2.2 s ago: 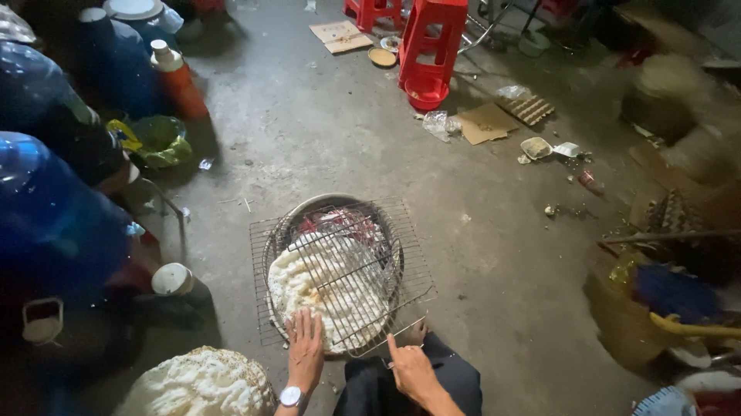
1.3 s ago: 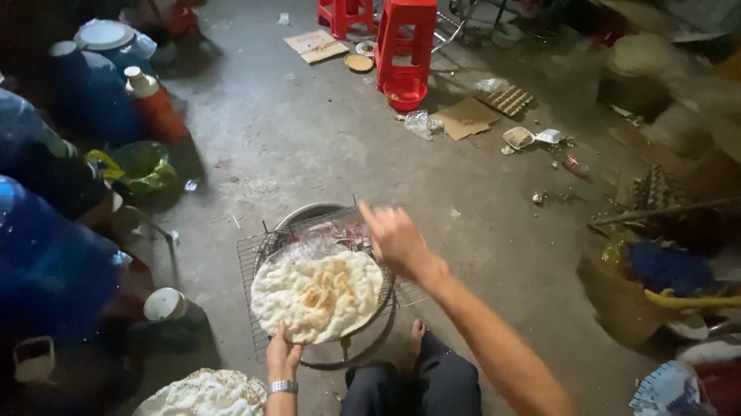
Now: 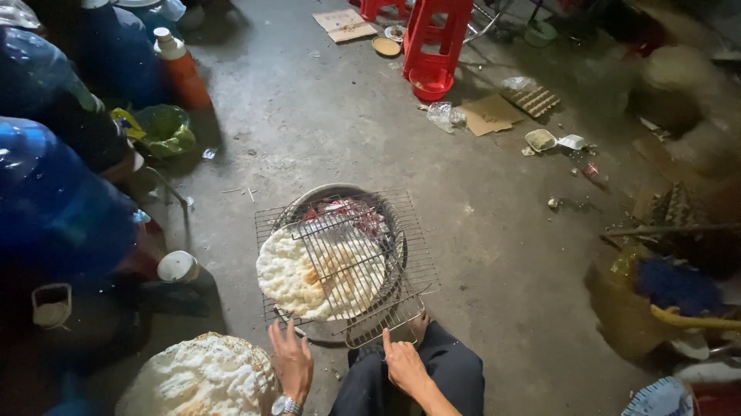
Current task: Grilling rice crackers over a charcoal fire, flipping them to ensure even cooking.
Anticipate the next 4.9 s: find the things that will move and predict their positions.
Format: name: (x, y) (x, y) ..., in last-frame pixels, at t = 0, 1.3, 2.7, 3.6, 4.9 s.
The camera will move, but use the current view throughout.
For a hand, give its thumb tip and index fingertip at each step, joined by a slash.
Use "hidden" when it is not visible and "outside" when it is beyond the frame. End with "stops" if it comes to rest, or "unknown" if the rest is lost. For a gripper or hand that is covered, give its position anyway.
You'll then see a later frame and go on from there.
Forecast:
left hand: (303, 340)/(290, 317) (324, 323)/(315, 289) (282, 309)/(286, 307) (319, 341)/(300, 311) (314, 332)/(317, 297)

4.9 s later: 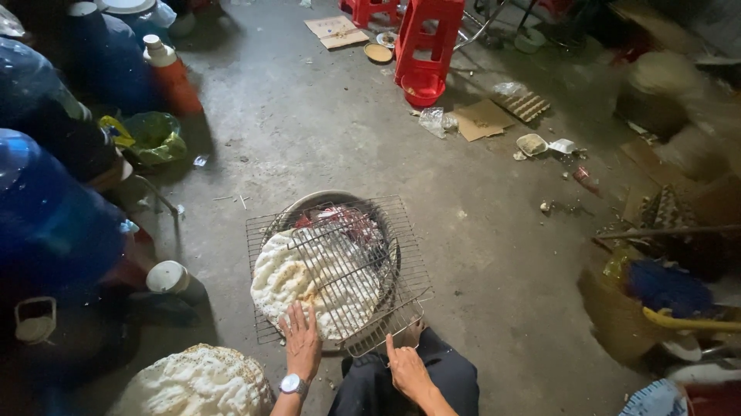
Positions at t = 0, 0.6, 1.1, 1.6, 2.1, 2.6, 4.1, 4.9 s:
puffed white rice cracker: (315, 283) (328, 251) (319, 281) (316, 283) (317, 282) (318, 284) (317, 285) (320, 252)
wire grill rack with handle: (348, 274) (354, 214) (339, 219) (348, 271) (346, 273) (349, 272) (348, 274) (347, 207)
left hand: (307, 339)/(310, 304) (324, 266)/(324, 256) (274, 294)/(279, 295) (262, 307)/(260, 304) (302, 350)/(290, 321) (311, 337)/(305, 303) (312, 328)/(310, 299) (306, 256)/(308, 257)
right hand: (394, 360)/(389, 334) (412, 225)/(401, 192) (373, 235)/(360, 206) (391, 357)/(391, 329) (393, 356)/(389, 330) (396, 358)/(391, 331) (395, 361)/(389, 334) (396, 196)/(392, 174)

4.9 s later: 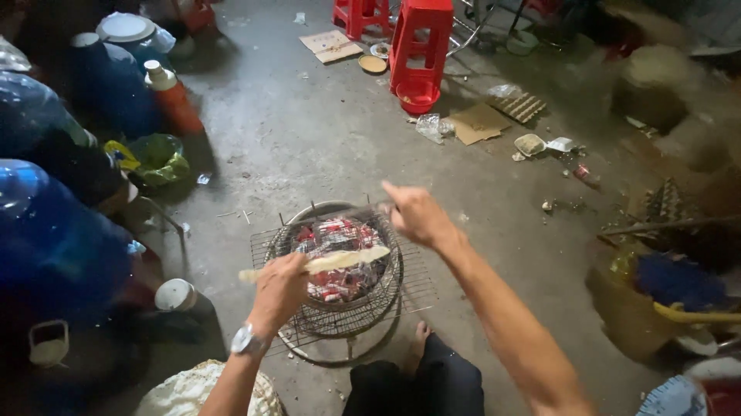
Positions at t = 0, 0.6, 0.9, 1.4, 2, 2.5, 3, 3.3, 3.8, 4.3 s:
puffed white rice cracker: (316, 265) (315, 292) (323, 295) (324, 295) (323, 297) (322, 298) (321, 298) (322, 297) (321, 286) (338, 283)
wire grill rack with handle: (339, 220) (335, 241) (343, 283) (346, 286) (347, 287) (345, 287) (345, 288) (346, 287) (350, 279) (332, 197)
left hand: (302, 270)/(304, 270) (297, 328)/(301, 323) (302, 334)/(310, 340) (298, 349)/(312, 352) (314, 362)/(291, 332) (306, 357)/(302, 318) (311, 353)/(307, 318) (311, 353)/(308, 317) (305, 320)/(313, 302) (294, 298)/(292, 298)
right hand: (386, 207)/(381, 185) (373, 271)/(359, 243) (382, 370)/(381, 339) (382, 378)/(378, 348) (385, 382)/(379, 350) (382, 383)/(378, 352) (382, 385)/(378, 353) (383, 385)/(378, 353) (391, 352)/(386, 317) (365, 183)/(360, 171)

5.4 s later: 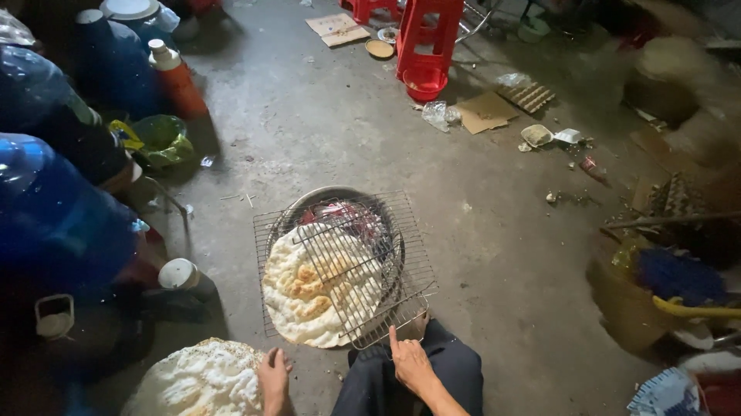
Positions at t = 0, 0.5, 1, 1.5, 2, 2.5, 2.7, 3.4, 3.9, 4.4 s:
puffed white rice cracker: (322, 285) (322, 285) (322, 285) (322, 285) (322, 285) (323, 289) (324, 286) (241, 309) outside outside
wire grill rack with handle: (353, 269) (354, 270) (353, 272) (353, 272) (353, 273) (353, 273) (353, 270) (346, 238) (358, 251) (359, 259)
left hand: (280, 352)/(277, 350) (308, 368)/(283, 351) (317, 373)/(290, 350) (318, 368)/(297, 337) (306, 369)/(303, 324) (315, 351)/(316, 315) (321, 343)/(319, 312) (195, 352)/(193, 331) outside outside
right hand: (399, 354)/(392, 326) (400, 355)/(394, 328) (400, 356)/(394, 329) (402, 357)/(395, 329) (401, 357)/(394, 330) (401, 357)/(394, 330) (401, 356)/(394, 328) (398, 264)/(390, 227) (397, 342)/(393, 309) (398, 351)/(395, 317)

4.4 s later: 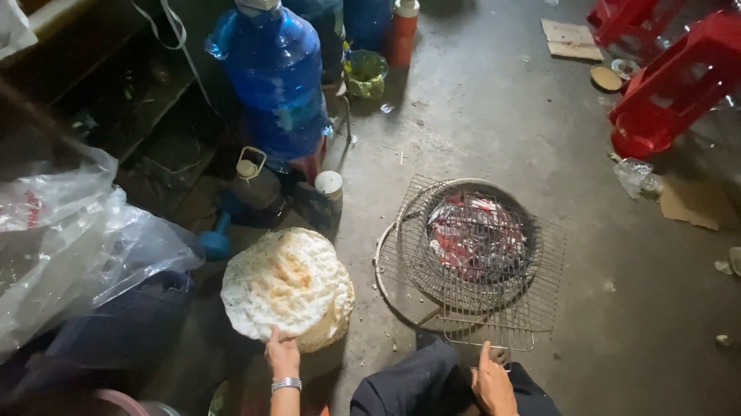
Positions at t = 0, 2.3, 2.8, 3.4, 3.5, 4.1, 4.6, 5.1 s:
puffed white rice cracker: (279, 284) (297, 285) stops
wire grill rack with handle: (486, 268) hidden hidden (501, 277) (497, 271) (461, 265) stops
flat translucent speckled rice cracker: hidden outside outside (418, 282) (429, 279) (437, 257) (442, 262) (442, 262)
left hand: (272, 324)/(279, 321) outside outside (364, 277)/(363, 275) (379, 274)/(380, 268) (365, 250)/(365, 252) (429, 374)/(428, 360) (422, 383)/(424, 366)

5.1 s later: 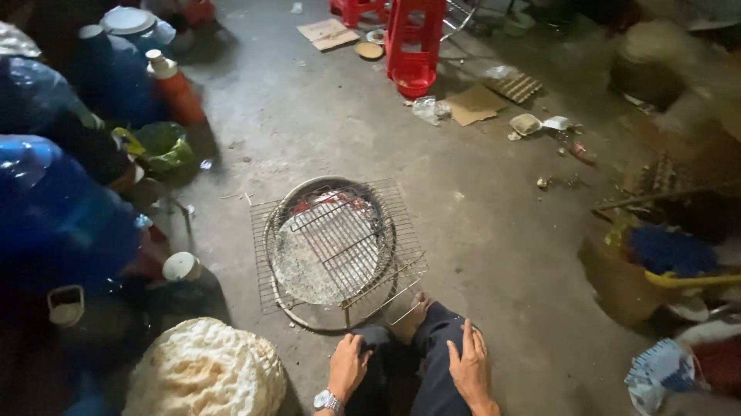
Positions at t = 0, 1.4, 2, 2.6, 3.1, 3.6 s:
left hand: (370, 356)/(363, 342) (329, 337)/(330, 333) (316, 323)/(306, 313) (317, 315)/(318, 288) (326, 305)/(327, 285) (326, 308)/(325, 288)
right hand: (450, 345)/(468, 322) (410, 337)/(408, 313) (411, 334)/(411, 310) (406, 333)/(407, 309) (402, 331)/(400, 310) (405, 333)/(402, 314)

